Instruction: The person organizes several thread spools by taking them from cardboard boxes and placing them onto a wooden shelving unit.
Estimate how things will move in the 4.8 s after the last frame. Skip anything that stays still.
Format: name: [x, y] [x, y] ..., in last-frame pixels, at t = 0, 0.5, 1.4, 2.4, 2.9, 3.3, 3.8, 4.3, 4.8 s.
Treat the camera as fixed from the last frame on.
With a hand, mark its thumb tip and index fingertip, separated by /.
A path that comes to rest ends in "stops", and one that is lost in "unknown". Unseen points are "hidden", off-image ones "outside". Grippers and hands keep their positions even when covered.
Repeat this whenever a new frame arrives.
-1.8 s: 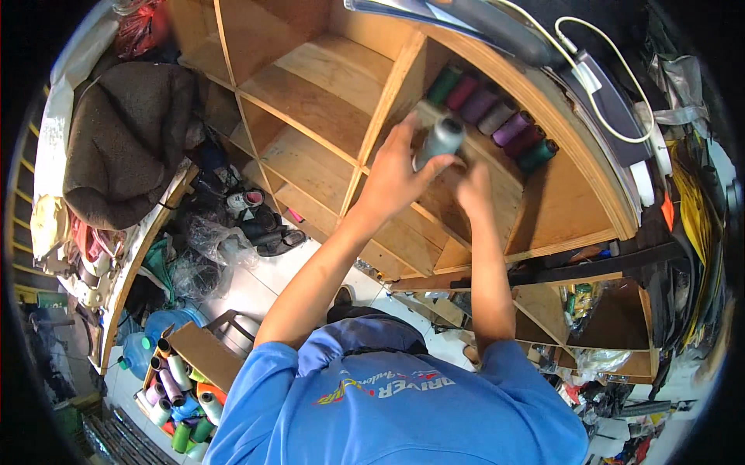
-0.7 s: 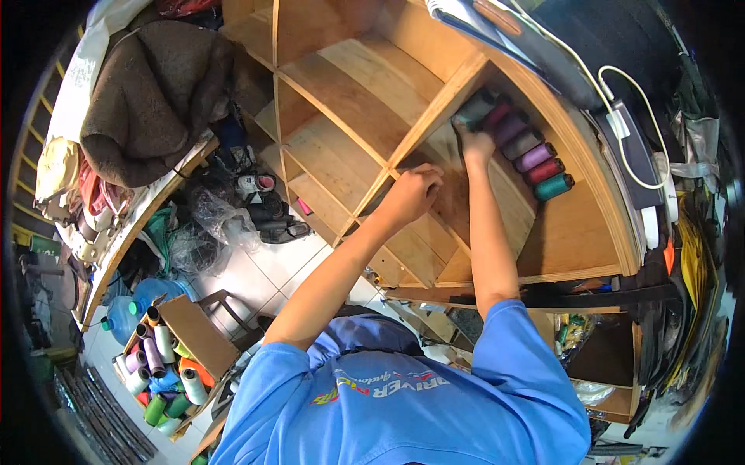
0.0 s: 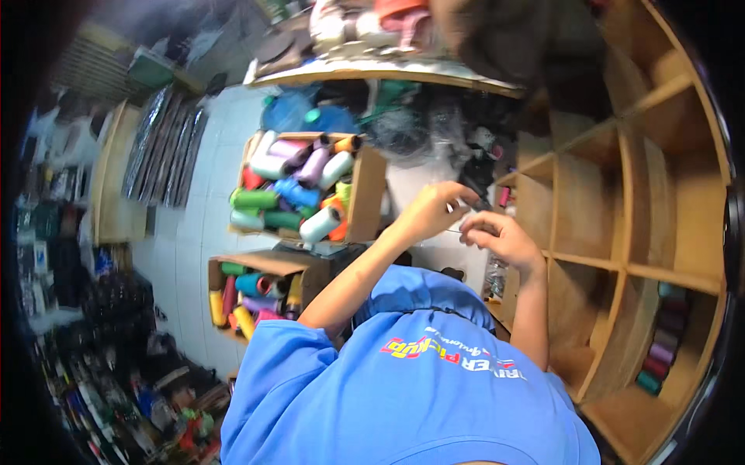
pale blue thread spool: [319, 224] [314, 227] [405, 189] [668, 292] [669, 287] [677, 295] stops
green thread spool: [254, 200] [254, 200] [247, 195] [628, 300] [638, 297] [648, 291] [655, 276] [656, 278] [662, 285]
left hand: [464, 208]/[471, 195] [281, 195]/[280, 189] [252, 206]/[247, 183] [611, 313]/[626, 284] [623, 310]/[632, 283] [635, 298]/[649, 276] [621, 288]/[636, 267] [590, 253]/[604, 232] [465, 190]/[470, 172]
right hand: [470, 233]/[462, 226] [331, 224]/[325, 198] [439, 200]/[437, 165] [670, 286]/[679, 285] [668, 285]/[677, 290] [621, 295]/[635, 296] [640, 274]/[650, 284] [638, 277]/[648, 285] [563, 245]/[569, 237]

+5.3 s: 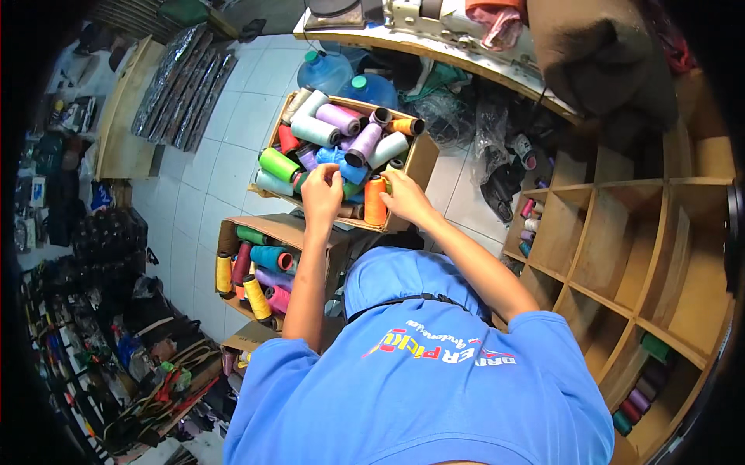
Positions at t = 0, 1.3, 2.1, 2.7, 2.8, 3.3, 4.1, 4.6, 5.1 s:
bright orange thread spool: [375, 201] [434, 197] [621, 408] [606, 419] [605, 418] [604, 416] [620, 422] stops
whitish grey thread spool: [314, 130] [289, 109] [584, 371] [575, 366] [575, 363] [581, 377] [620, 415] [607, 424] [611, 424]
left hand: [338, 168]/[337, 164] [299, 122]/[285, 94] [557, 364]/[586, 357] [551, 361]/[576, 351] [551, 359]/[576, 350] [557, 373]/[581, 364] [610, 416]/[627, 404] [597, 423]/[616, 414] [603, 400]/[619, 395]
right hand: [383, 192]/[384, 174] [453, 200]/[468, 174] [626, 414]/[633, 421] [623, 420]/[625, 426] [624, 426]/[626, 432] [621, 423]/[626, 428] [582, 402]/[588, 402] [580, 398]/[585, 399] [581, 397]/[587, 396]

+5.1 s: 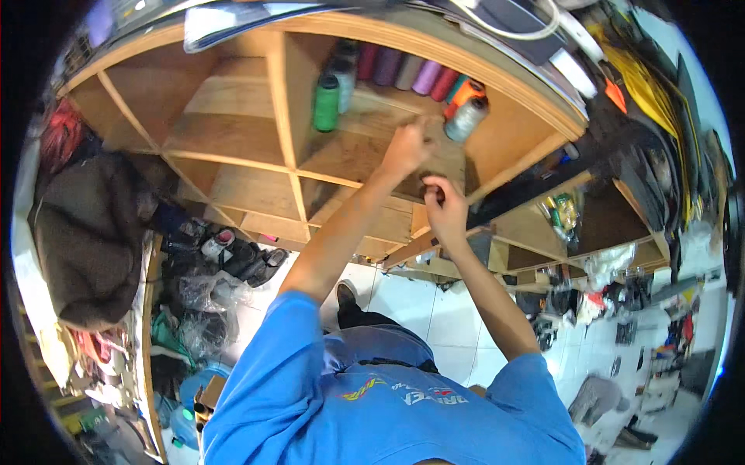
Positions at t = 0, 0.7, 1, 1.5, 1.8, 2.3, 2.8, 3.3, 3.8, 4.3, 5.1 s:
slim golden orange thread spool: [202, 416] [202, 416] [204, 418] [203, 410] [206, 398] [228, 391] [355, 218] [475, 130] [476, 131] [469, 141] [469, 141]
thick lavender thread spool: [216, 454] [216, 454] [216, 454] [215, 450] [217, 448] outside [252, 317] [322, 294] [289, 295] [262, 309] [258, 335]
left hand: [435, 141]/[428, 115] [217, 411]/[213, 409] [224, 443]/[219, 446] [222, 444]/[210, 437] [222, 449]/[203, 445] outside/[175, 460] [235, 325]/[247, 276] [302, 291]/[328, 252] [271, 295]/[295, 253] [225, 284]/[278, 235] [238, 321]/[269, 264]
right hand: [427, 191]/[425, 182] [264, 396]/[261, 397] [218, 404]/[202, 406] [206, 399]/[193, 393] [205, 380]/[200, 372] [254, 379]/[241, 375] [354, 244]/[358, 214] [452, 136]/[477, 138] [452, 140]/[460, 150] [282, 291]/[277, 271] [271, 305]/[273, 304]

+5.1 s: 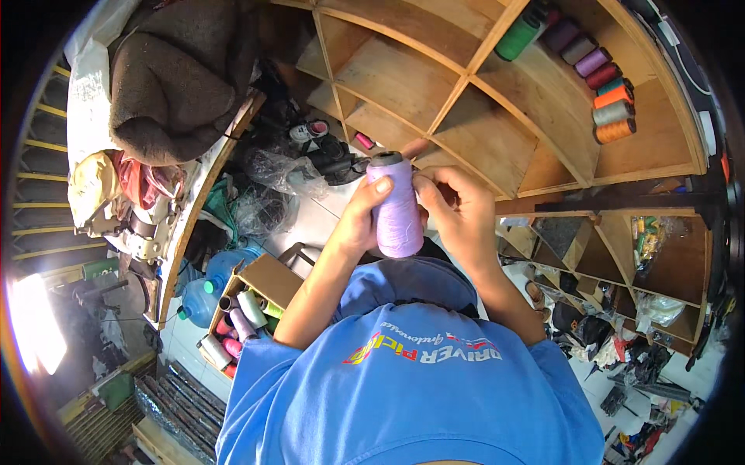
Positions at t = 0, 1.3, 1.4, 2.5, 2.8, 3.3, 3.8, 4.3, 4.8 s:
thick lavender thread spool: [395, 206] [368, 211] [367, 210] [366, 188] [386, 203] [368, 180] [413, 181] [535, 165] [605, 139]
left hand: [385, 179]/[421, 144] [361, 162]/[389, 161] [360, 163]/[382, 159] [362, 164]/[346, 158] [376, 181]/[360, 162] [355, 167]/[344, 148] [419, 195]/[389, 150] [526, 179]/[522, 119] [589, 156]/[582, 122]
right hand: [420, 180]/[418, 182] [407, 223]/[407, 213] [411, 225]/[409, 214] [436, 188]/[421, 184] [414, 125]/[402, 115] [402, 185]/[390, 181] [442, 178]/[434, 193] [509, 192]/[532, 164] [584, 175]/[606, 161]

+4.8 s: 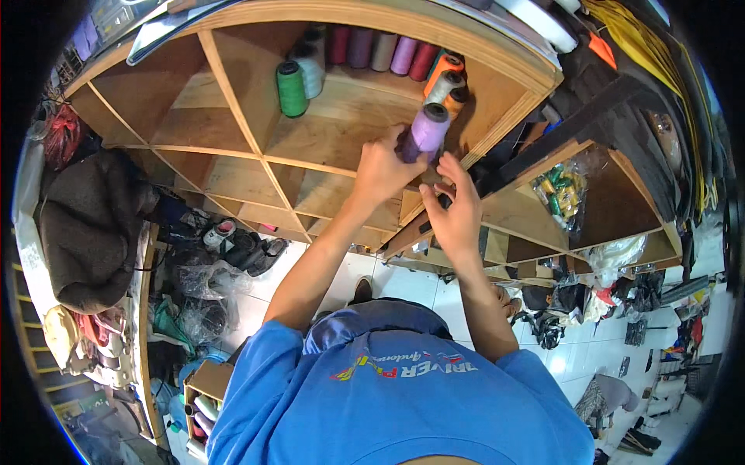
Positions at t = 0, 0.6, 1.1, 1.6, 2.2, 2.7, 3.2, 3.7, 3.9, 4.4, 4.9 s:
thick lavender thread spool: [425, 133] [443, 128] stops
slim lavender thread spool: [211, 425] [211, 425] [211, 425] [211, 425] [209, 421] [187, 448] [210, 373] [220, 374] [211, 366] [264, 222] [283, 108]
lime green thread spool: hidden hidden hidden outside outside outside [252, 464] outside outside [227, 296] [270, 231]
left hand: [426, 158]/[405, 126] [440, 145]/[427, 120] [393, 161]/[378, 144] [212, 383]/[211, 380] [220, 417]/[215, 427] [205, 437]/[194, 445] outside outside outside [198, 322]/[213, 284] [249, 261]/[258, 233]
right hand: [423, 185]/[444, 154] [423, 212]/[430, 186] [389, 218]/[383, 210] [233, 348]/[226, 345] [213, 400]/[208, 403] [174, 423]/[178, 422] [195, 345]/[200, 345] [205, 347]/[210, 348] [200, 338]/[203, 336] [278, 191]/[285, 163] [280, 97]/[289, 69]

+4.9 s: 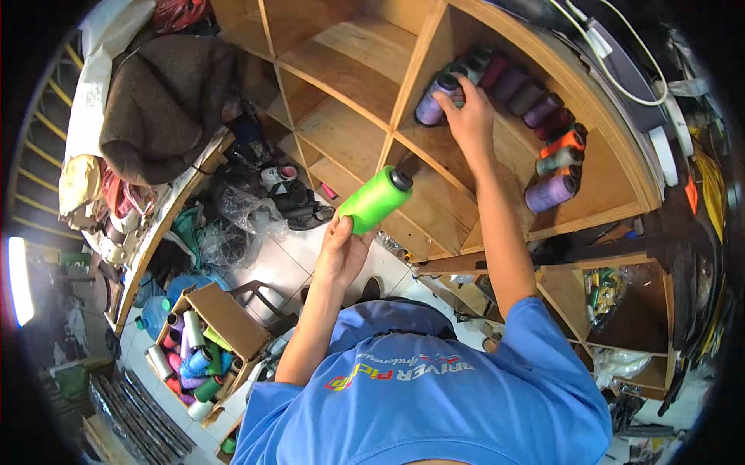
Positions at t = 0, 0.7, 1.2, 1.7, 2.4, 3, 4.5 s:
lime green thread spool: [375, 200] [387, 195] [368, 197] [356, 184] [357, 217] [415, 166] [461, 90]
left hand: [343, 216]/[358, 195] [364, 219]/[347, 177] [335, 194]/[333, 181] [312, 186]/[309, 166] [332, 194]/[343, 186] [362, 213]/[374, 203] [453, 171]/[461, 160]
right hand: [435, 90]/[454, 71] [406, 203]/[401, 159] [383, 213]/[384, 161] [371, 198]/[380, 155] [381, 225]/[376, 173] [427, 176]/[442, 147] [473, 103]/[476, 95]

